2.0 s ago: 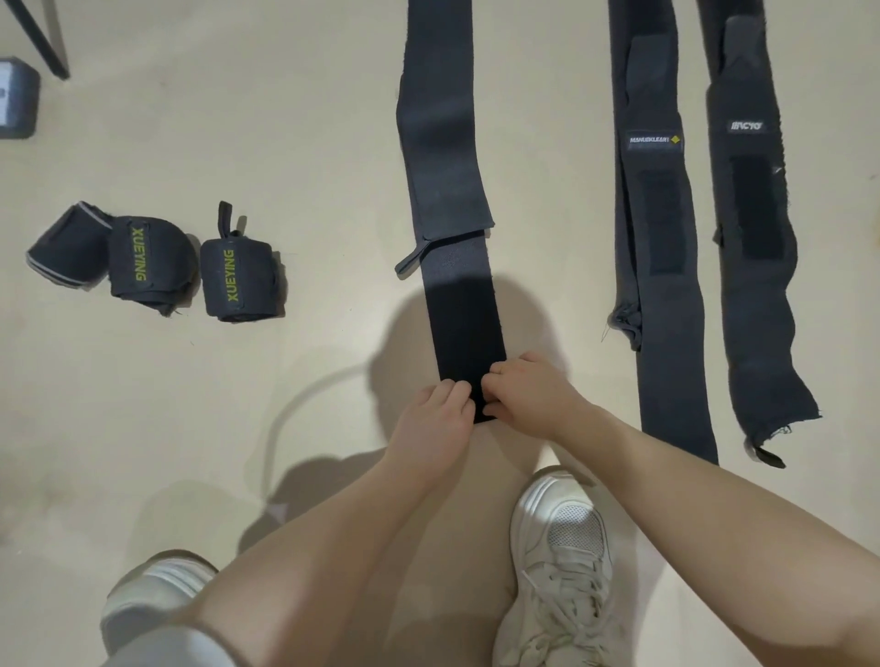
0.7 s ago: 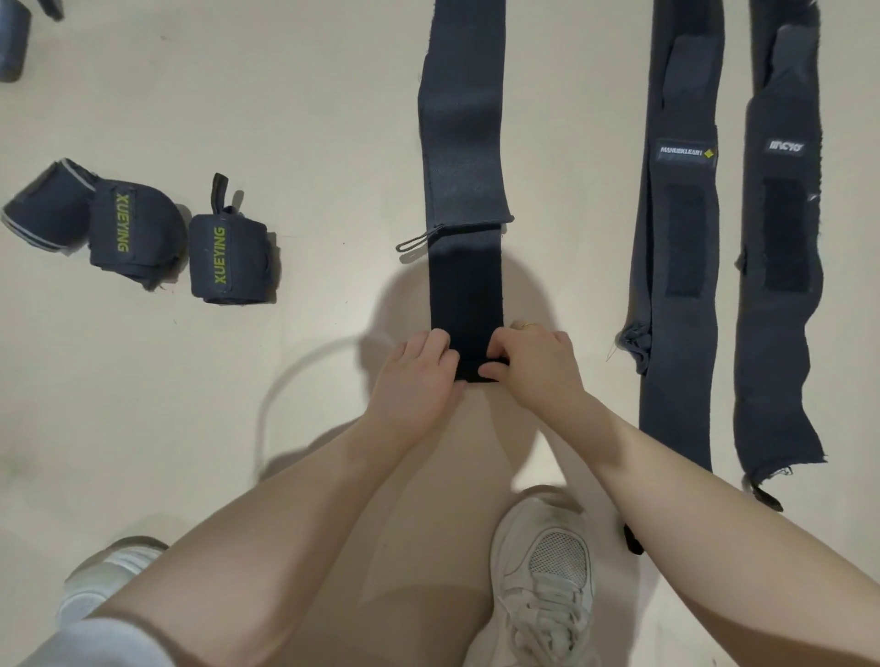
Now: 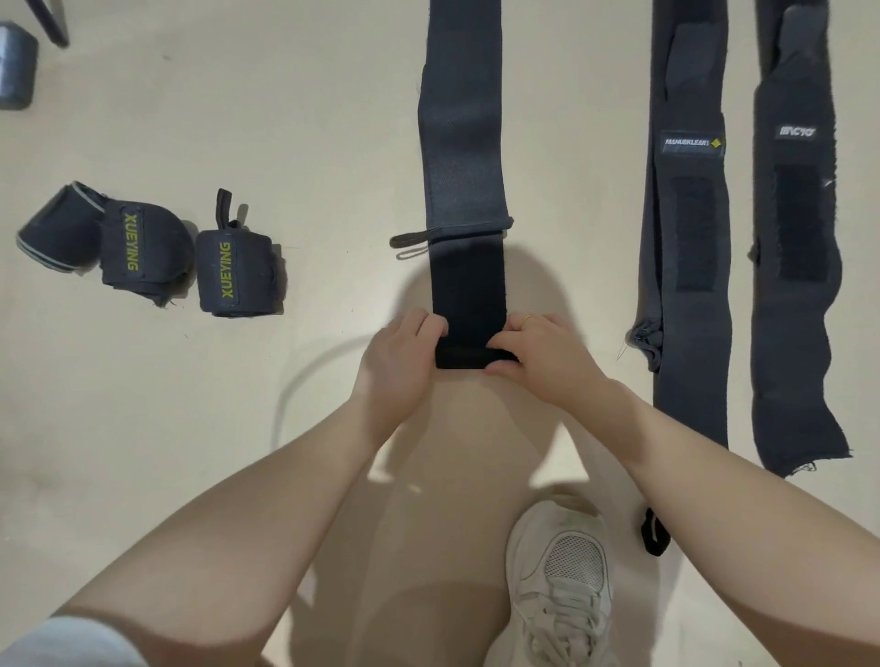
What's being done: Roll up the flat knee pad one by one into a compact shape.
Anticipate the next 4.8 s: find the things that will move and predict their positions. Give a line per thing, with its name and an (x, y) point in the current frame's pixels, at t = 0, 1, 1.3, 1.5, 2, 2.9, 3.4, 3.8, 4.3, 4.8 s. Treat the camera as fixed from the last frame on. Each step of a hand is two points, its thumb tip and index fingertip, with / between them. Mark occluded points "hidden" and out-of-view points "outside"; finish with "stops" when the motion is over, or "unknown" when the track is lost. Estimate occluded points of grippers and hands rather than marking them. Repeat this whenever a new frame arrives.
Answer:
black XTEP knee wrap: (463, 190) (460, 200) (459, 199) (462, 201) (462, 197) (460, 176) (453, 179) (442, 179) (474, 183) (459, 194)
left hand: (416, 354)/(432, 344) (434, 385)/(445, 368) (446, 349)/(445, 342) (442, 369)/(426, 368) (436, 365)/(434, 314) (446, 306)/(453, 297) (463, 323)/(453, 305) (448, 309)/(445, 288) (445, 304)/(443, 303) (426, 361)/(441, 343)
right hand: (484, 357)/(482, 335) (493, 372)/(505, 367) (507, 371)/(500, 365) (481, 348)/(480, 336) (500, 339)/(495, 347) (504, 337)/(499, 330) (503, 329)/(492, 328) (478, 295)/(473, 281) (490, 359)/(488, 310) (508, 345)/(502, 323)

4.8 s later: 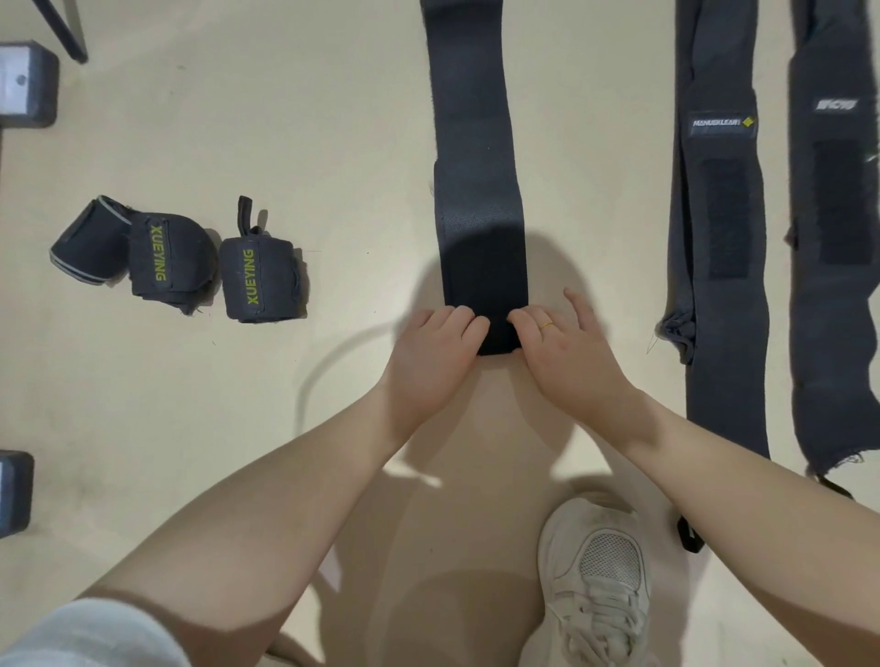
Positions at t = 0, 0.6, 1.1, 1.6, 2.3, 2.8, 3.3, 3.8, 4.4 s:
black XTEP knee wrap: (478, 190) (480, 165) (473, 176) (471, 184) (472, 277) (443, 300) (385, 331) (421, 342) (459, 372)
left hand: (450, 361)/(465, 342) (453, 268)/(460, 264) (478, 307)/(462, 274) (459, 266)/(448, 259) (400, 344)/(374, 287) (371, 397)/(357, 303) (373, 371)/(376, 313) (383, 352)/(384, 334) (371, 343)/(388, 321)
right hand: (534, 341)/(526, 319) (522, 293)/(512, 287) (499, 315)/(497, 280) (491, 278)/(499, 259) (386, 359)/(406, 374) (364, 345)/(400, 365) (401, 343)/(404, 305) (425, 332)/(434, 322) (471, 363)/(481, 359)

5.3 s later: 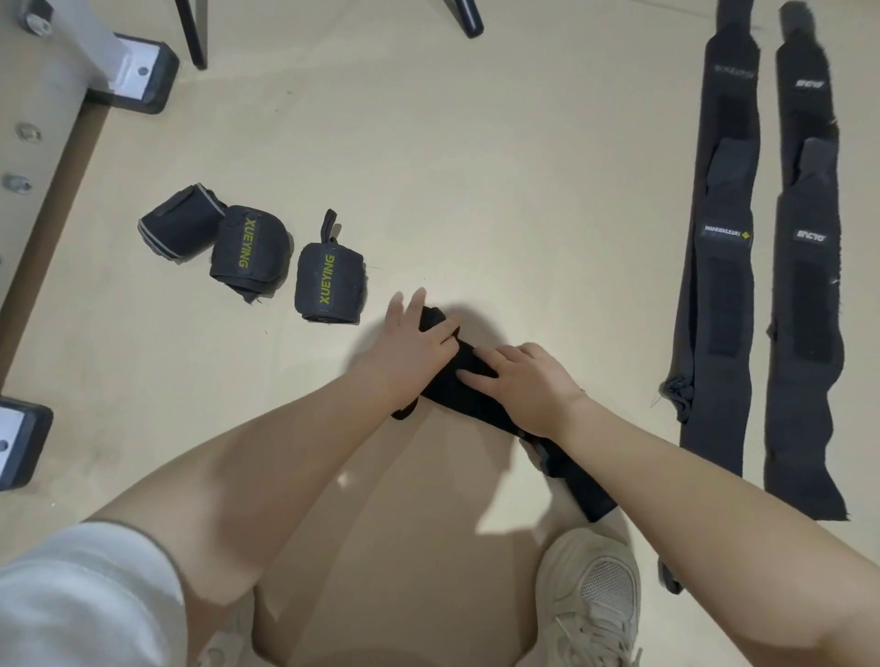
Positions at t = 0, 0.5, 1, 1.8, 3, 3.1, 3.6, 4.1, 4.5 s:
black XTEP knee wrap: (465, 385) (520, 383) (441, 362) (503, 389) (300, 256) (292, 275) (337, 279) (365, 261) (367, 232)
left hand: (412, 366)/(447, 331) (420, 370)/(468, 318) (414, 339)/(396, 310) (505, 330)/(465, 354) (249, 324)/(319, 208) (242, 335)/(298, 222) (322, 304)/(322, 200) (355, 276)/(329, 112) (332, 212)/(319, 148)
right hand: (495, 387)/(452, 359) (448, 363)/(450, 330) (423, 360)/(437, 345) (502, 365)/(503, 351) (397, 211)/(405, 166) (369, 241)/(383, 224) (370, 291)/(374, 289) (374, 212)/(371, 212) (411, 190)/(366, 210)

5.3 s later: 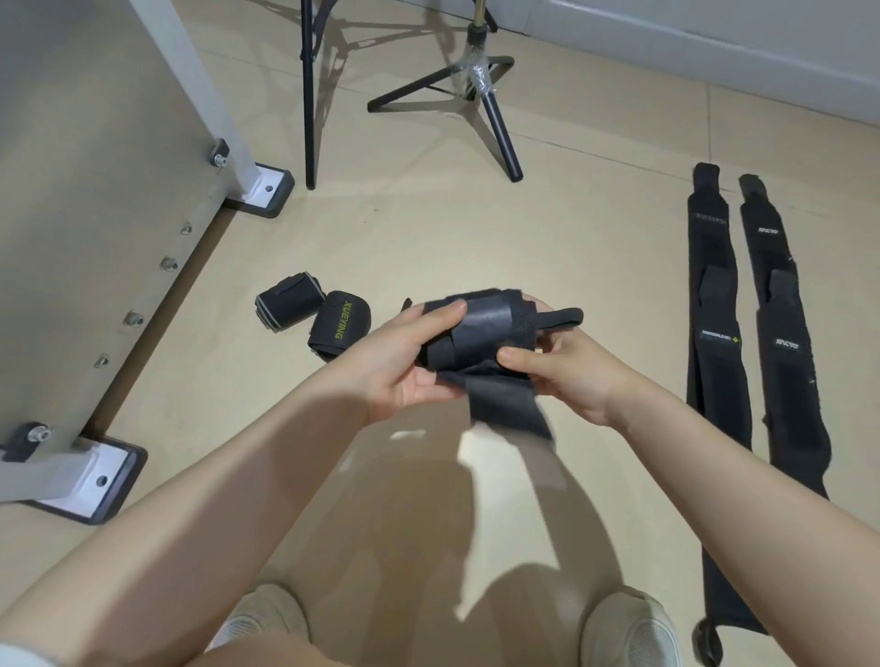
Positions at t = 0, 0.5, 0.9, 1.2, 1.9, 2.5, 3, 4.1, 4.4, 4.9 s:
black XTEP knee wrap: (481, 337) (471, 329) (469, 324) (444, 332) (491, 365) (485, 391) (476, 362) (478, 363) (446, 358) (446, 353)
left hand: (466, 308)/(474, 310) (468, 337)/(464, 298) (461, 315)/(449, 288) (432, 329)/(420, 301) (465, 365)/(481, 336) (483, 402)/(464, 294) (478, 365)/(480, 359) (418, 354)/(429, 338) (392, 376)/(402, 339) (444, 381)/(452, 336)
right hand: (487, 360)/(482, 316) (478, 344)/(485, 320) (479, 347)/(500, 292) (490, 347)/(477, 313) (499, 325)/(492, 317) (483, 397)/(463, 384) (473, 362)/(487, 346) (468, 346)/(475, 355) (434, 349)/(461, 348) (510, 351)/(527, 344)

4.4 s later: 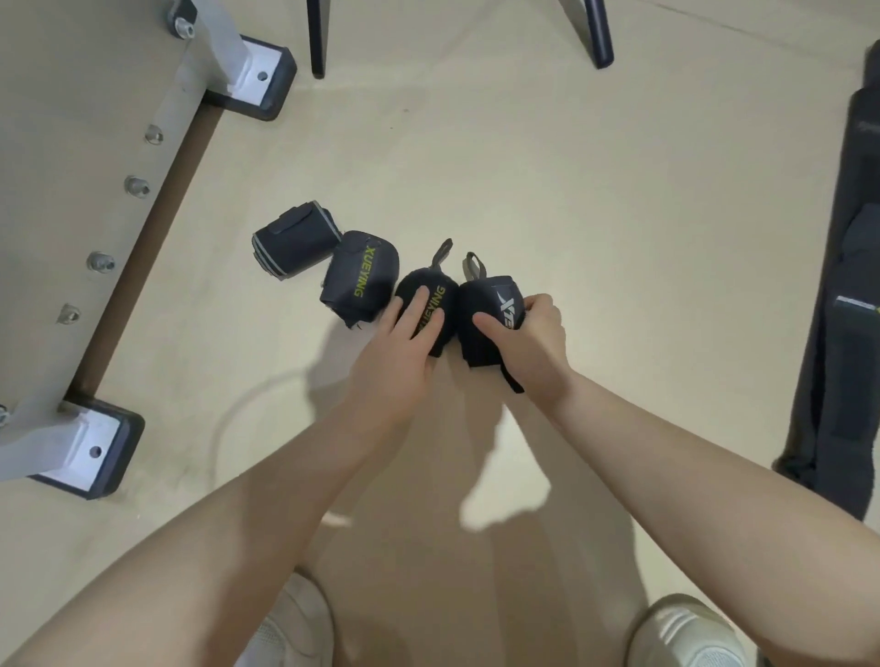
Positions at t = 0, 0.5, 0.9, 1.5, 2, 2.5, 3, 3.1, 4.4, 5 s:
black knee wrap with yellow cross label: (848, 337) (848, 337) (836, 371) (720, 342) (630, 349) (692, 355) (618, 351) (610, 341) (614, 292) (610, 317)
left hand: (425, 347)/(438, 298) (493, 363)/(506, 301) (677, 398)/(667, 392) (746, 366)/(763, 333) (652, 364)/(652, 329) (728, 381)/(731, 349) (611, 344)/(632, 329) (610, 325)/(620, 305) (588, 343)/(584, 317) (562, 519)/(551, 481)
right hand: (479, 313)/(514, 310) (582, 324)/(601, 310) (846, 401)/(850, 375) (743, 387)/(734, 364) (704, 373)/(686, 358) (749, 355)/(757, 316) (677, 361)/(673, 325) (649, 380)/(644, 351) (618, 373)/(622, 350) (594, 558)/(572, 504)

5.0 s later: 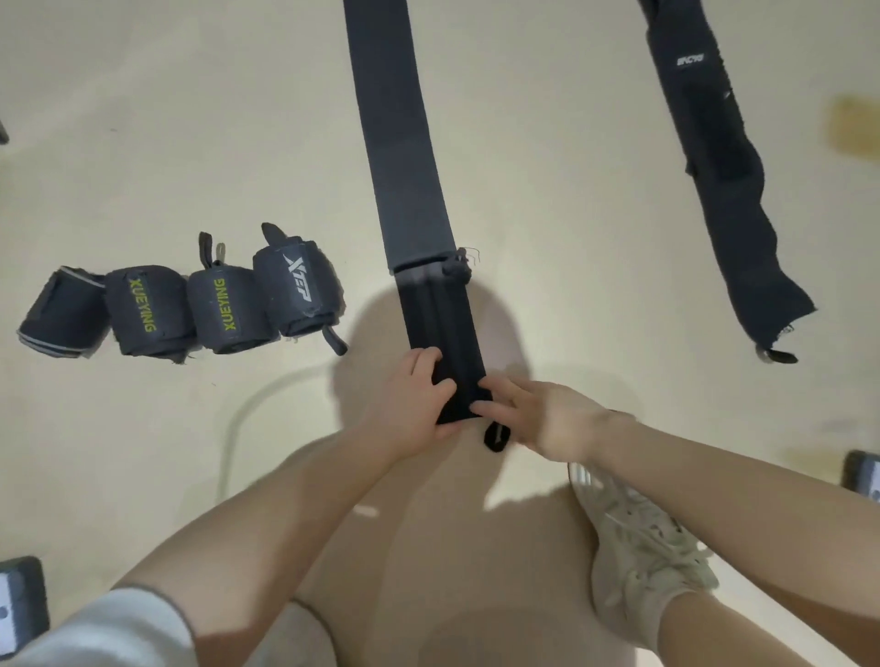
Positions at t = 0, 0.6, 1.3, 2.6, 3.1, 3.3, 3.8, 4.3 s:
black knee wrap with yellow cross label: (415, 220) (417, 226) (417, 217) (407, 179) (406, 168) (404, 163) (404, 159) (415, 175)
left hand: (460, 415)/(442, 389) (464, 421)/(444, 405) (449, 405)/(446, 410) (423, 337)/(425, 346) (421, 336)/(420, 340) (413, 306)/(411, 306) (420, 292)/(411, 280) (448, 340)/(433, 339)
right hand: (505, 429)/(469, 397) (486, 398)/(490, 403) (496, 415)/(489, 399) (480, 357)/(488, 354) (464, 310)/(471, 303) (472, 331)/(475, 314) (467, 307)/(467, 299) (473, 339)/(467, 326)

